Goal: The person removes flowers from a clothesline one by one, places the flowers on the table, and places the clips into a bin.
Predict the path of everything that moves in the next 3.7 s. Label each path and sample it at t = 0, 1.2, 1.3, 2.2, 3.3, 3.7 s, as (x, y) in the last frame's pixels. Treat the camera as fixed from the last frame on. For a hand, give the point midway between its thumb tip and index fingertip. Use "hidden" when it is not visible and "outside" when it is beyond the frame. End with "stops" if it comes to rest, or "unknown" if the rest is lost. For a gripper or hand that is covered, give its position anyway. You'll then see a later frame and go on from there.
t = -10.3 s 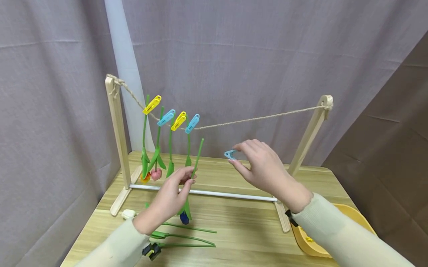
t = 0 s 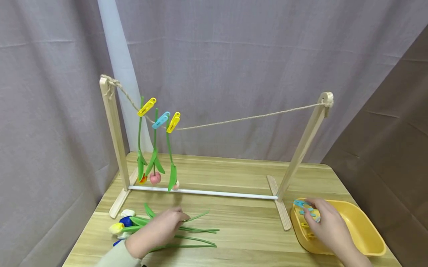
yellow tulip: (150, 225) (146, 230) (147, 230) (145, 240) (145, 240) hidden
blue clothespin: (302, 205) (336, 221) (337, 220) hidden hidden hidden
left hand: (194, 220) (191, 232) (191, 232) (194, 230) (184, 176) (179, 152)
right hand: (310, 205) (346, 220) (347, 219) (330, 212) (266, 186) (233, 160)

